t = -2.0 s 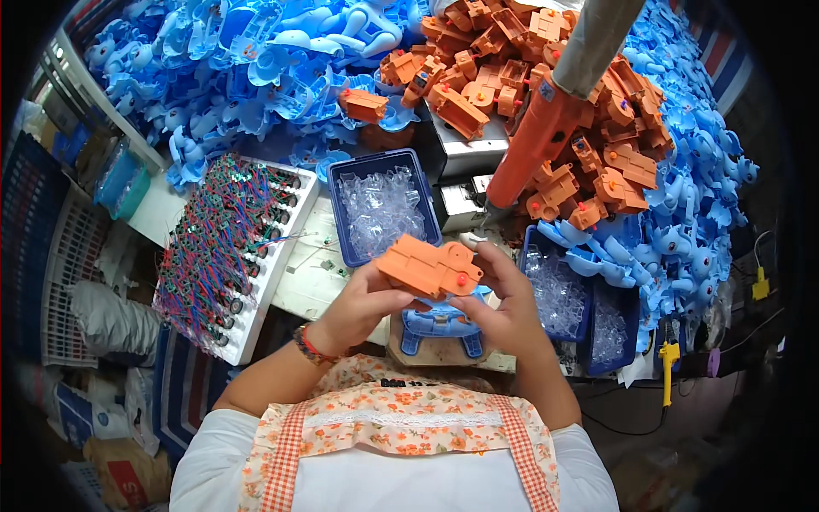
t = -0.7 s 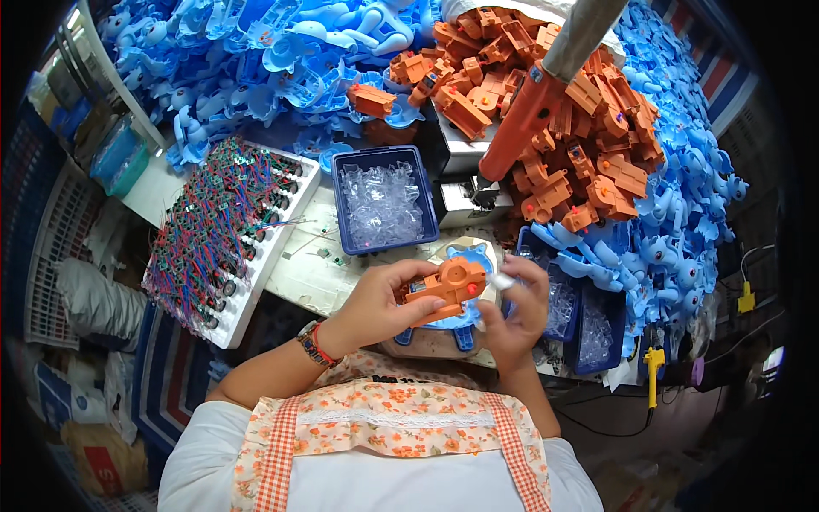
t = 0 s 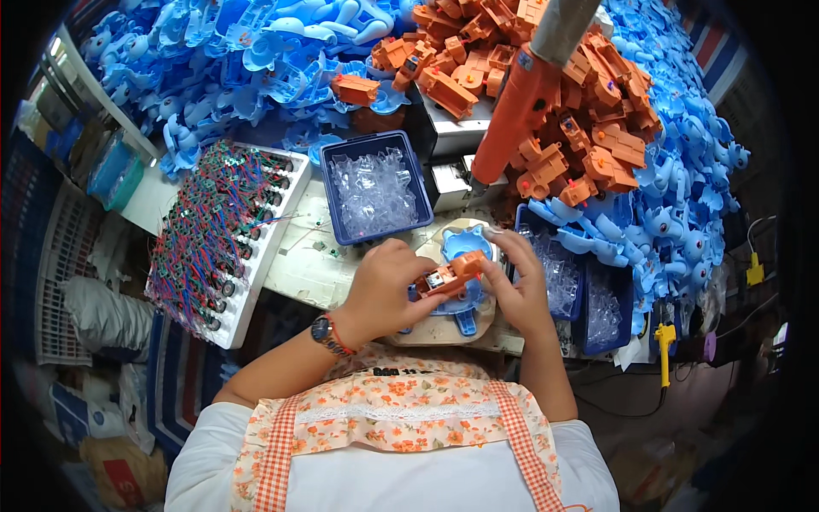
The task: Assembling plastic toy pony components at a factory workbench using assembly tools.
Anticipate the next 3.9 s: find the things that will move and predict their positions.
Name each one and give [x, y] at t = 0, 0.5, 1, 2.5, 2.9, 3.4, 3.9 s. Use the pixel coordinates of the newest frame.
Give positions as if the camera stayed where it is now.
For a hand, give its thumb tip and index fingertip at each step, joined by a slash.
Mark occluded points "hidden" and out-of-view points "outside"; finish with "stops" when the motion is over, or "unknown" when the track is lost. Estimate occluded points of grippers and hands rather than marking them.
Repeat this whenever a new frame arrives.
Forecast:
red and blue wire harness with small speaker: hidden hidden hidden [236, 180] [333, 242] [389, 265] [414, 286]
left hand: [437, 298]/[432, 269] [444, 309]/[442, 266] [233, 237]/[227, 219] [222, 168]/[226, 156] [315, 232]/[296, 227] [378, 280]/[374, 277] [395, 293]/[384, 286]
right hand: [486, 264]/[488, 242] [546, 316]/[558, 316] [560, 312]/[564, 310] [541, 315]/[547, 312] [450, 285]/[462, 253] [416, 280]/[424, 266] [424, 307]/[434, 268]

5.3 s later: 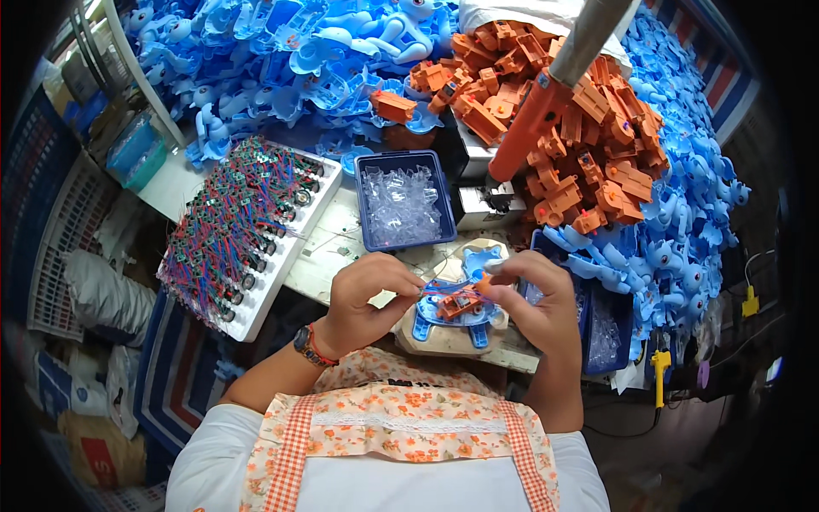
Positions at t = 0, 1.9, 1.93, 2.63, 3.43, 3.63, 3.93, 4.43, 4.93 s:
red and blue wire harness with small speaker: [436, 289] [376, 270] [378, 271] [381, 298] [405, 300] [408, 299] [411, 292] stops
yellow soldering gun: [660, 369] [660, 369] [660, 369] [656, 375] [521, 377] [505, 369] [490, 370] [482, 373] [478, 371]
left hand: [415, 293]/[414, 292] [377, 271]/[379, 266] [380, 271]/[381, 267] [381, 296]/[382, 294] [419, 317]/[420, 314] [424, 318]/[424, 313] [427, 318]/[427, 314] [432, 319]/[429, 315] [434, 321]/[431, 316]
right hand: [489, 290]/[494, 278] [626, 354]/[614, 352] [628, 360]/[619, 357] [660, 365]/[667, 369] [493, 397]/[534, 377] [473, 394]/[516, 373] [463, 390]/[504, 378] [460, 387]/[496, 380] [458, 386]/[495, 371]

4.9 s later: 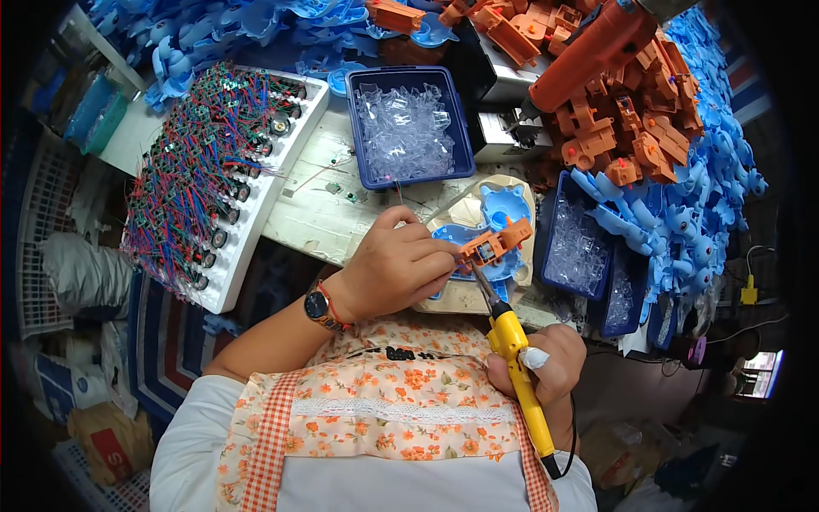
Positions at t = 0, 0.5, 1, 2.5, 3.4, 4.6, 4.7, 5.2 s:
yellow soldering gun: [517, 356] [522, 359] [558, 355] [559, 333] [561, 332] [583, 335] stops
left hand: [446, 273]/[444, 268] [446, 270]/[443, 267] [442, 267]/[442, 266] [446, 256]/[450, 258] [445, 257]/[449, 257] [404, 242]/[414, 204] [399, 244]/[411, 207] [385, 244]/[396, 237]
right hand: [479, 357]/[529, 347] [490, 358]/[535, 347] [529, 357]/[581, 341] [522, 335]/[567, 313] [523, 333]/[565, 311] [562, 338]/[599, 316] stops

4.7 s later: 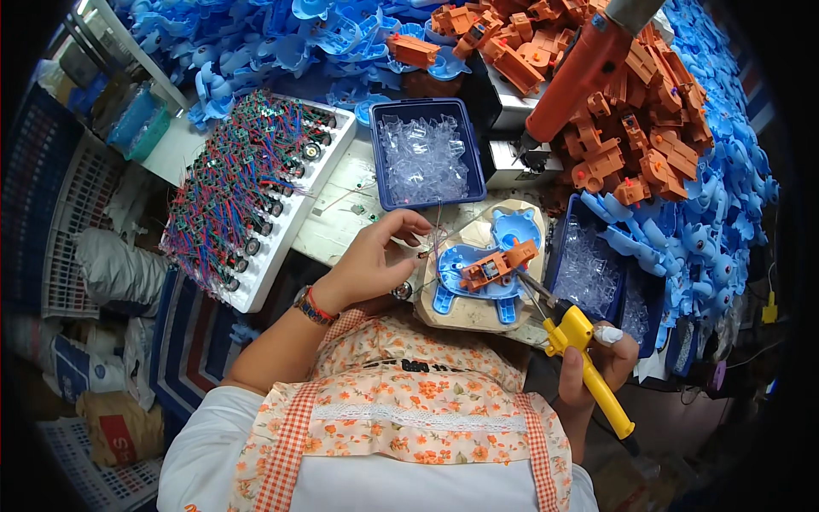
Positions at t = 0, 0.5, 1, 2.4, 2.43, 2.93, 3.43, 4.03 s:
yellow soldering gun: [581, 351] [582, 352] [580, 353] [575, 355] [575, 354] [563, 357] [553, 357] [549, 356]
left hand: [415, 262]/[427, 228] [400, 260]/[409, 254] [427, 272]/[431, 243] [468, 280]/[476, 274] stops
right hand: [566, 356]/[603, 334] [565, 358]/[602, 337] [561, 359]/[602, 338] [552, 357]/[593, 337] [552, 357]/[592, 338] [542, 358]/[582, 339] [533, 359]/[569, 339] [532, 357]/[565, 338]

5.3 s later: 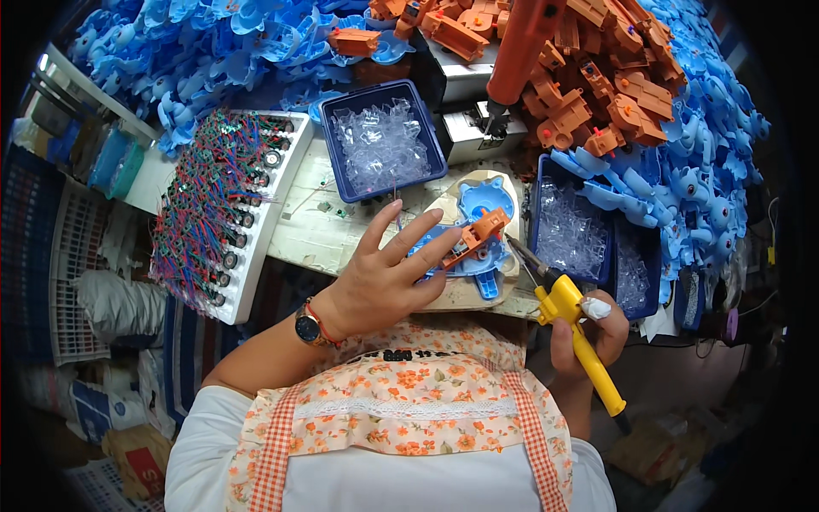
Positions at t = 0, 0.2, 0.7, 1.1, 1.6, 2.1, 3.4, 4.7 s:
red and blue wire harness with small speaker: [401, 224] [401, 224] [401, 224] [383, 208] [381, 207] [392, 230] stops
yellow soldering gun: [572, 324] [573, 324] [587, 315] [592, 314] [580, 321] [565, 336] [548, 343] [710, 355]
left hand: [432, 280]/[429, 281] [424, 280]/[415, 284] [457, 269]/[451, 267] [455, 258]/[453, 241] [438, 265]/[445, 258] [436, 276]/[440, 272] [435, 274]/[438, 270] [400, 263]/[413, 255]
right hand: [549, 321]/[589, 305] [553, 321]/[591, 307] [570, 317]/[606, 301] [577, 316]/[611, 302] [558, 319]/[595, 303] [545, 334]/[578, 317] [525, 345]/[560, 328] [714, 335]/[714, 343]

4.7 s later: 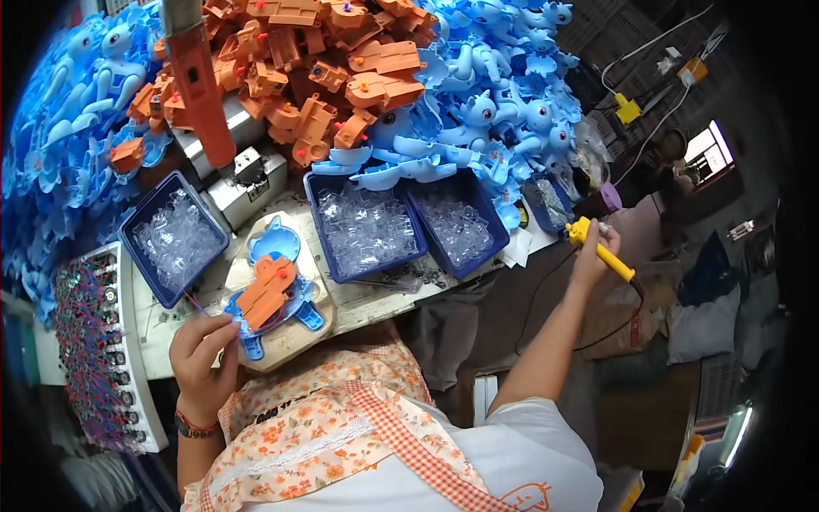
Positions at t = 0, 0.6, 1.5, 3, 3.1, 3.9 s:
orange plastic gearbox housing: [266, 291] [266, 291] [259, 295] [289, 342] [290, 342] [300, 348]
red and blue wire harness with small speaker: [205, 314] [205, 314] [203, 324] [224, 308] [225, 306] [245, 302]
yellow soldering gun: [592, 243] [543, 221] stops
left hand: [231, 339]/[232, 329] [226, 340]/[223, 327] [201, 313]/[200, 300] [232, 327]/[239, 318] [231, 324]/[238, 315] [230, 324]/[228, 319]
right hand: [593, 219]/[598, 225] [534, 221]/[532, 224] [291, 279]/[253, 274] [249, 297]/[236, 285] [251, 297]/[239, 285] [270, 298]/[263, 295]

